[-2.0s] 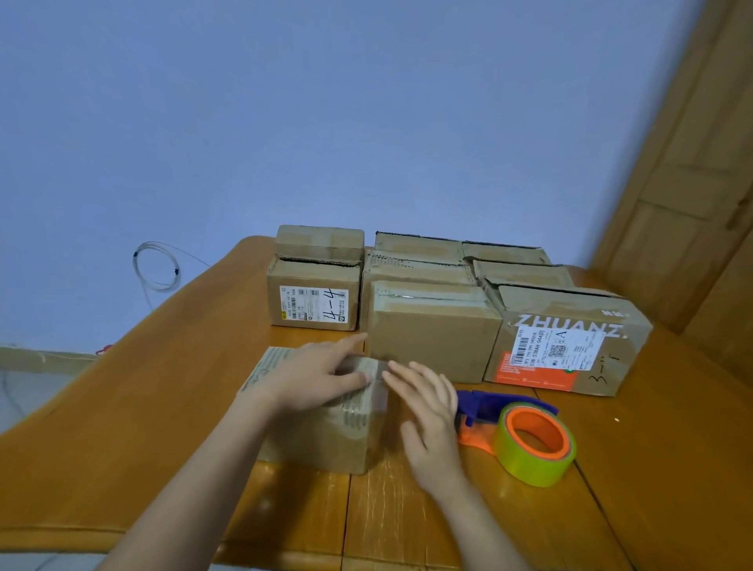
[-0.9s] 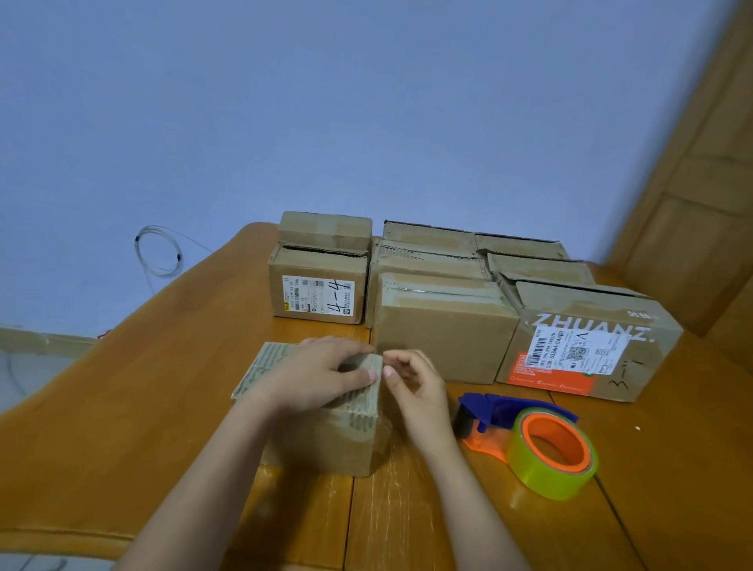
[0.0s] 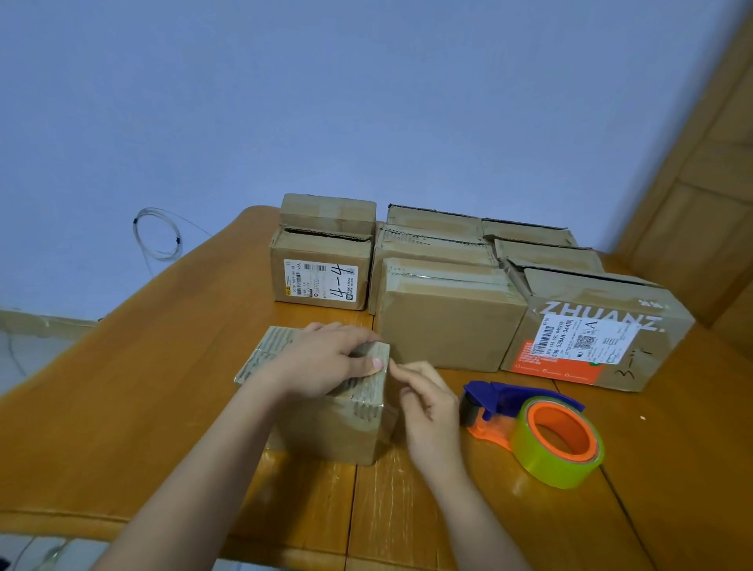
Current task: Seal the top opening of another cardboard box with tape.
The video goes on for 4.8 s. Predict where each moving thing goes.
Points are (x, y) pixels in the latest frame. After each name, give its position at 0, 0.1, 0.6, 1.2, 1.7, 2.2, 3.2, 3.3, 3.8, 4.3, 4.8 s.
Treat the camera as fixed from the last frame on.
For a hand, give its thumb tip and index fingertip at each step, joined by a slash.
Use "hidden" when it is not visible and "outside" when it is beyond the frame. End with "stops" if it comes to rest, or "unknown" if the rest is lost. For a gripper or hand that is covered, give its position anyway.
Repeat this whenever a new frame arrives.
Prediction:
small plain cardboard box: (324, 398) (325, 397) (323, 395) (324, 395) (325, 395) (323, 393) (322, 390) (325, 388) (355, 391) (335, 383) (335, 372)
left hand: (385, 351)/(391, 333) (383, 353)/(390, 334) (381, 354)/(386, 335) (382, 358)/(385, 335) (384, 356)/(388, 335) (384, 354)/(385, 328) (281, 305)/(309, 294) (284, 327)/(304, 315) (326, 405)/(338, 350) (318, 401)/(324, 349) (325, 395)/(318, 355)
right hand: (402, 387)/(380, 364) (408, 386)/(388, 367) (381, 407)/(380, 406) (376, 410)/(391, 375) (375, 428)/(393, 351) (367, 425)/(376, 338) (330, 410)/(328, 340) (342, 409)/(341, 337) (370, 408)/(367, 344) (348, 399)/(351, 339) (342, 389)/(332, 335)

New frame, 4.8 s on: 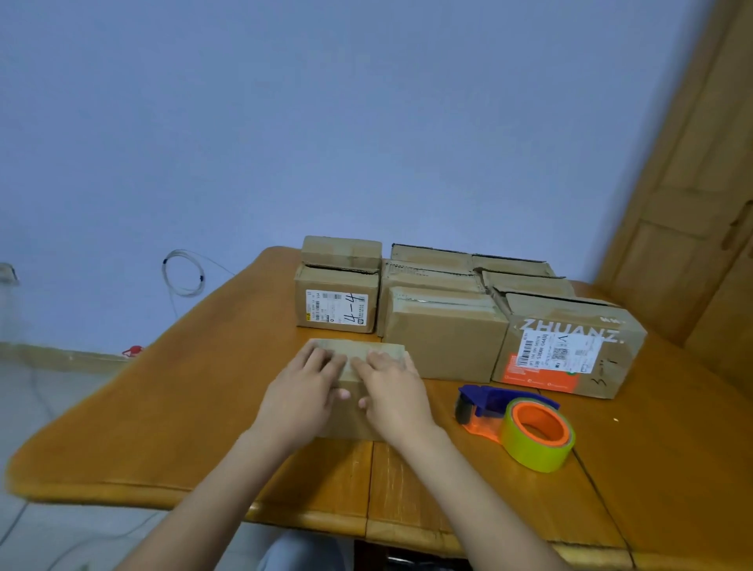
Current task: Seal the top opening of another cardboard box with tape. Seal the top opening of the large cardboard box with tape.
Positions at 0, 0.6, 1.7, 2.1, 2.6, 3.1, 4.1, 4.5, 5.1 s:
small plain cardboard box: (349, 386) (330, 344) (337, 326) (342, 317) stops
large ZHUANZ cardboard box: (568, 345) (568, 345) (568, 345) (567, 345) (562, 345) (553, 349) (573, 357) (603, 340) (633, 272)
left hand: (348, 391)/(340, 362) (323, 336)/(324, 314) (369, 291)/(365, 293) (489, 288)/(483, 277) (561, 305)/(542, 288) (569, 346)/(557, 293) (587, 359)/(577, 312) (622, 346)/(615, 301) (656, 282)/(641, 232)
right hand: (360, 387)/(351, 345) (336, 336)/(333, 311) (383, 292)/(372, 285) (540, 286)/(536, 278) (610, 318)/(608, 308) (565, 346)/(572, 281) (586, 361)/(594, 320) (615, 348)/(631, 304) (642, 285)/(668, 225)

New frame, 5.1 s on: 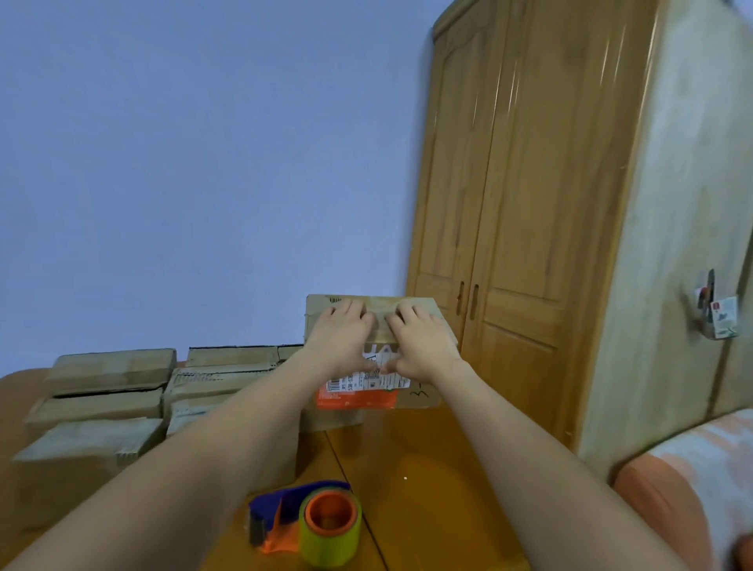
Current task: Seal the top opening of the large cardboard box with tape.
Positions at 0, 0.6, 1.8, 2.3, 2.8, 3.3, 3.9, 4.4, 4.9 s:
large ZHUANZ cardboard box: (376, 352) (256, 346) outside outside outside outside (156, 554) (224, 526) (224, 526)
blue and orange tape dispenser: (311, 520) (311, 520) (311, 520) (311, 520) (311, 520) (318, 522) (353, 460) (335, 384) (307, 397)
left hand: (384, 361)/(371, 323) (270, 345)/(259, 287) outside/(97, 498) (64, 550)/(103, 520) (103, 520)/(131, 467) (83, 517)/(135, 463) (194, 495)/(200, 453) (216, 394)/(235, 413) (241, 376)/(258, 401)
right hand: (376, 364)/(386, 316) (263, 350)/(284, 292) outside/(122, 501) outside/(110, 502) (86, 542)/(108, 506) (337, 507)/(317, 468) (371, 457)/(343, 430) (374, 388)/(333, 344) (343, 395)/(302, 352)

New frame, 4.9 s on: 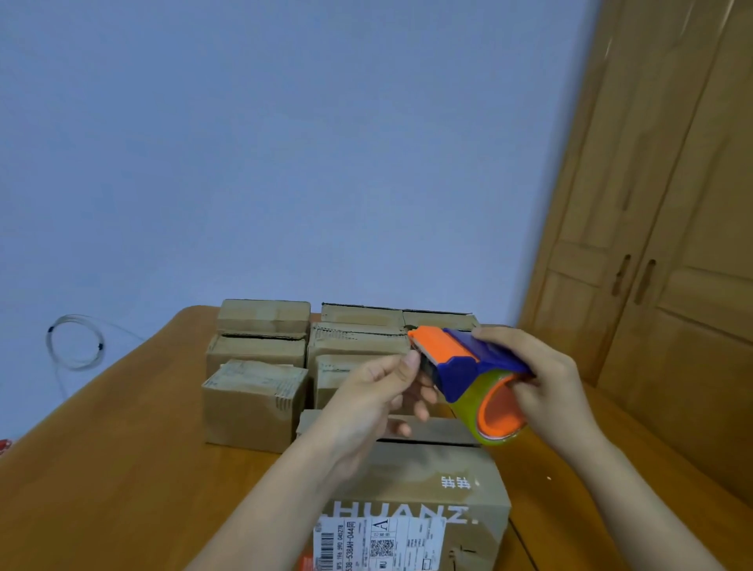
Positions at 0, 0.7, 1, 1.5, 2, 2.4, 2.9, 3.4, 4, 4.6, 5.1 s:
blue and orange tape dispenser: (474, 381) (487, 376) (486, 375) (483, 377) (488, 373) (482, 375) (473, 388) (569, 418) (581, 427) (569, 437) (555, 467)
left hand: (424, 355)/(436, 383) (389, 349)/(414, 392) (403, 331)/(425, 398) (404, 352)/(425, 398) (395, 330)/(425, 404) (423, 357)/(432, 398) (407, 366)/(404, 390) (294, 402)/(287, 422) (270, 418)/(256, 428) (266, 412)/(246, 425) (260, 438)/(241, 451)
right hand: (519, 386)/(476, 330) (527, 380)/(487, 332) (528, 380)/(487, 331) (527, 379)/(483, 332) (529, 376)/(491, 328) (525, 374)/(493, 327) (504, 372)/(469, 330) (597, 420)/(550, 367) (605, 432)/(562, 378) (586, 442)/(545, 387) (575, 486)/(535, 421)

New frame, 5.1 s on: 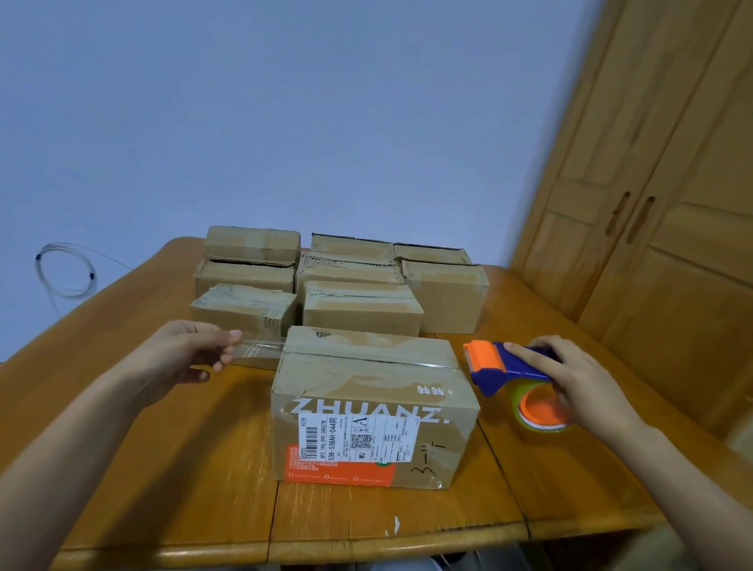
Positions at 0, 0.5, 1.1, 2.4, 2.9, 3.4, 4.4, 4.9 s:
large ZHUANZ cardboard box: (373, 410) (371, 410) (371, 410) (317, 410) (324, 405) (318, 408) stops
blue and orange tape dispenser: (525, 380) (517, 389) (512, 392) (459, 410) (477, 421) (495, 436) (464, 421) (460, 398)
left hand: (244, 342)/(229, 357) (273, 378)/(277, 400) (284, 391)/(288, 411) (408, 380)/(401, 334) (407, 384)/(399, 332) (412, 382)/(397, 333) (418, 381)/(403, 314) (410, 354)/(399, 314)
right hand: (542, 399)/(512, 340) (533, 406)/(505, 349) (530, 412)/(505, 353) (475, 436)/(461, 366) (493, 442)/(482, 377) (513, 469)/(499, 395) (484, 425)/(449, 376) (453, 367)/(416, 353)

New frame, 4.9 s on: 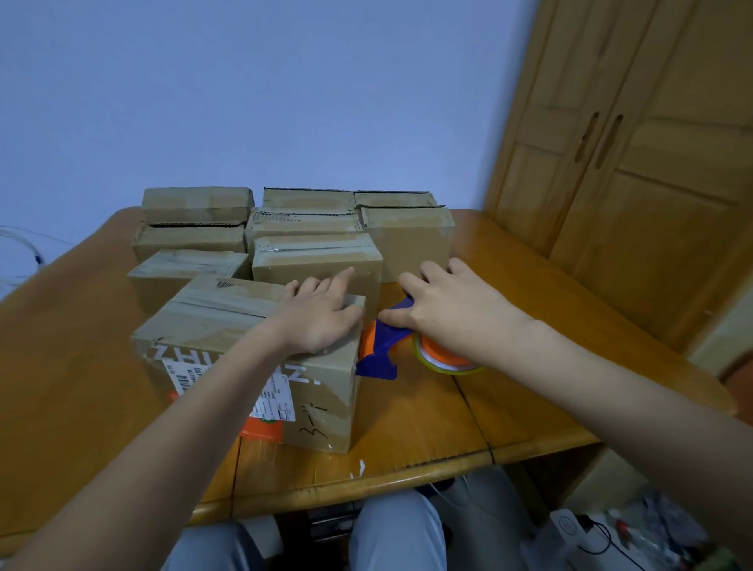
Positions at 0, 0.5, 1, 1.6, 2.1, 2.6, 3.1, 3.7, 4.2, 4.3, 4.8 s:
large ZHUANZ cardboard box: (253, 361) (254, 363) (254, 362) (268, 369) (264, 370) (274, 406) (286, 396) (260, 384) stops
blue and orange tape dispenser: (414, 339) (407, 337) (423, 334) (473, 336) (453, 334) (426, 313) (404, 296) (400, 262) (378, 270) (379, 266) (384, 251)
left hand: (362, 300)/(351, 260) (353, 298)/(346, 261) (352, 298)/(345, 261) (362, 318)/(369, 281) (340, 339)/(355, 294) (314, 304)/(272, 291) (294, 348)/(318, 294) (304, 268)/(353, 257) (261, 266)/(318, 248) (278, 260)/(318, 248) (298, 250)/(319, 267)
right hand: (405, 308)/(367, 298) (394, 298)/(366, 300) (426, 323)/(389, 300) (506, 330)/(465, 281) (486, 345)/(451, 282) (454, 308)/(416, 255) (428, 288)/(384, 242) (447, 271)/(393, 207) (424, 279)/(373, 212) (422, 279)/(376, 208) (419, 262)/(386, 194)

